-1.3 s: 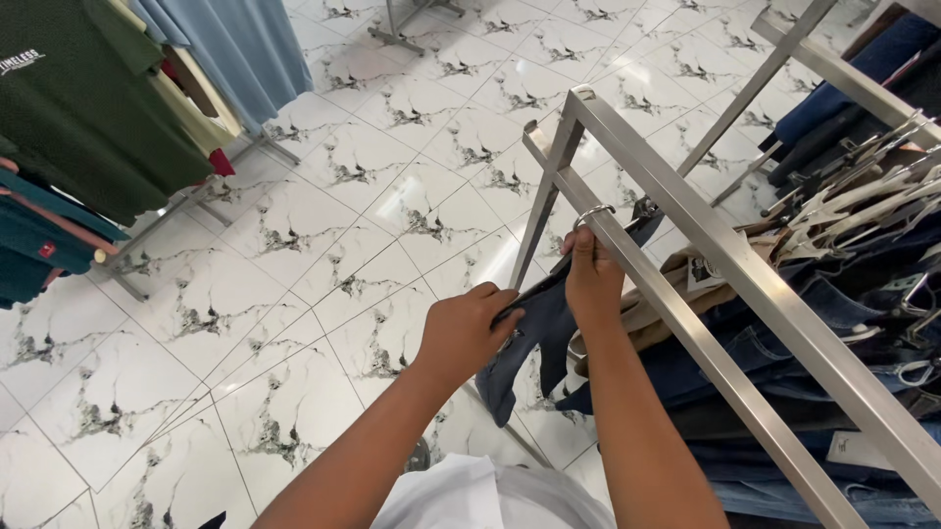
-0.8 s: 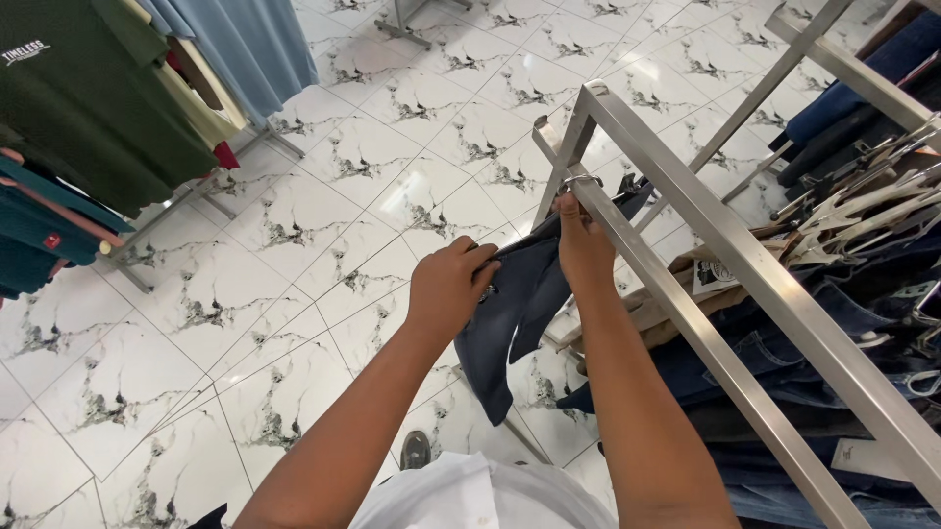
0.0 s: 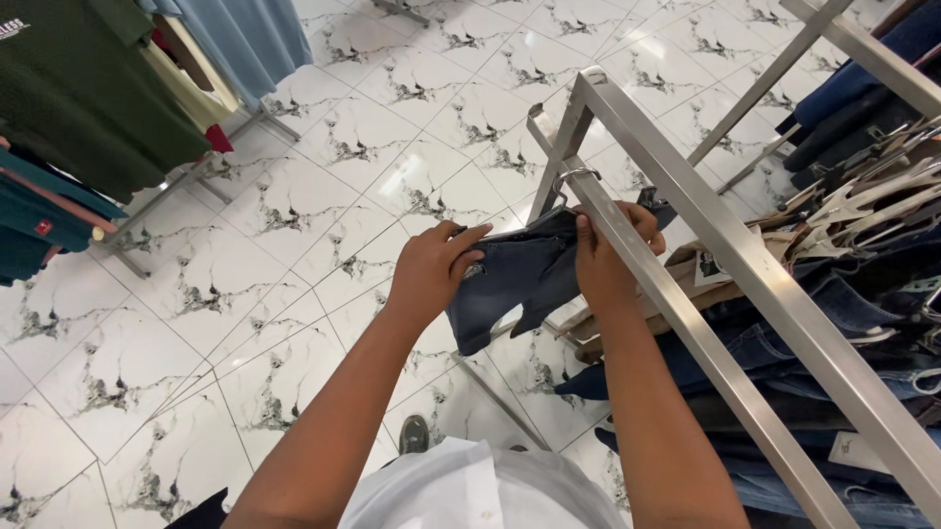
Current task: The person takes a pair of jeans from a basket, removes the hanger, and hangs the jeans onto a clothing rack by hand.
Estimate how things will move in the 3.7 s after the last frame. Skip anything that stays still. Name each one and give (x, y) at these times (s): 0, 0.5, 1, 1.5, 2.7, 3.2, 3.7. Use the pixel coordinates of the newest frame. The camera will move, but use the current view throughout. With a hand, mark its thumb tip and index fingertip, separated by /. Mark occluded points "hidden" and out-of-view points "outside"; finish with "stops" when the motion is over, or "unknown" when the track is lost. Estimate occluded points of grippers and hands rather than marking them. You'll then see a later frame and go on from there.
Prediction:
left hand: (479, 249)/(486, 224) (477, 237)/(483, 202) (465, 229)/(467, 200) (455, 306)/(455, 305) (430, 348)/(438, 351) unknown
right hand: (581, 213)/(581, 214) (581, 235)/(584, 208) (602, 273)/(588, 259) (613, 313)/(617, 312) (587, 395)/(582, 394) outside outside

